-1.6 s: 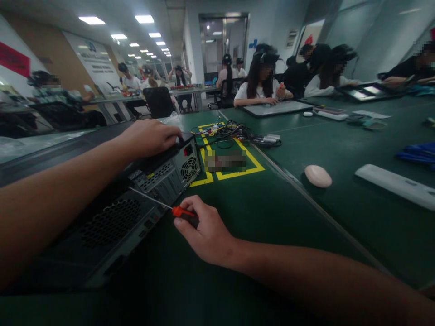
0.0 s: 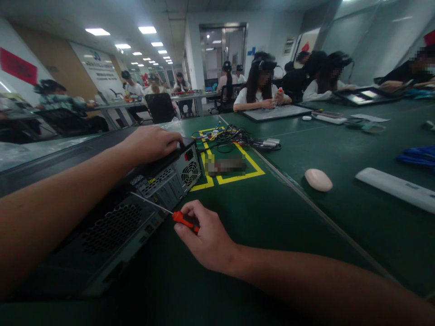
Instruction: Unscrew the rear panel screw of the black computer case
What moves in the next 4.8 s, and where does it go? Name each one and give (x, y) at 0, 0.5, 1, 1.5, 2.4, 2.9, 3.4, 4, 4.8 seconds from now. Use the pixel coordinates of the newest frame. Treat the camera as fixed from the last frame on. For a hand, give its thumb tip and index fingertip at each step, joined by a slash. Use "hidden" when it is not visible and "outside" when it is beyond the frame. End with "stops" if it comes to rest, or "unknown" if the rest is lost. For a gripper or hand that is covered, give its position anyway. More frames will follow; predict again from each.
right hand: (176, 226)/(180, 219) (175, 225)/(179, 219) (174, 224)/(179, 221) (174, 225)/(177, 219) (176, 225)/(181, 221) (177, 223)/(178, 221) (175, 229)/(180, 218) (177, 223)/(181, 218) (177, 217)/(180, 231)

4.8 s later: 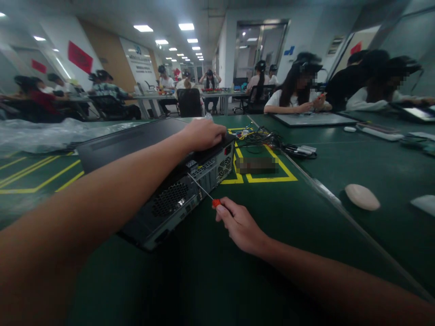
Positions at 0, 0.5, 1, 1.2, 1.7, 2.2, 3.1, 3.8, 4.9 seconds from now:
right hand: (216, 205)/(216, 218) (214, 210)/(220, 220) (214, 211)/(220, 220) (213, 211)/(219, 221) (213, 213)/(218, 219) (218, 217)/(219, 211) (219, 213)/(221, 207) (220, 206)/(219, 212) (214, 214)/(220, 210)

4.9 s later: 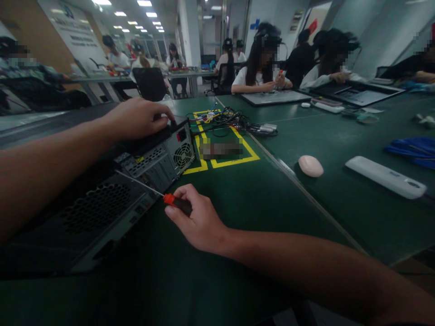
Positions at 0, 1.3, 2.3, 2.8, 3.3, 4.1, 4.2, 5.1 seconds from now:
right hand: (163, 210)/(173, 204) (168, 206)/(172, 200) stops

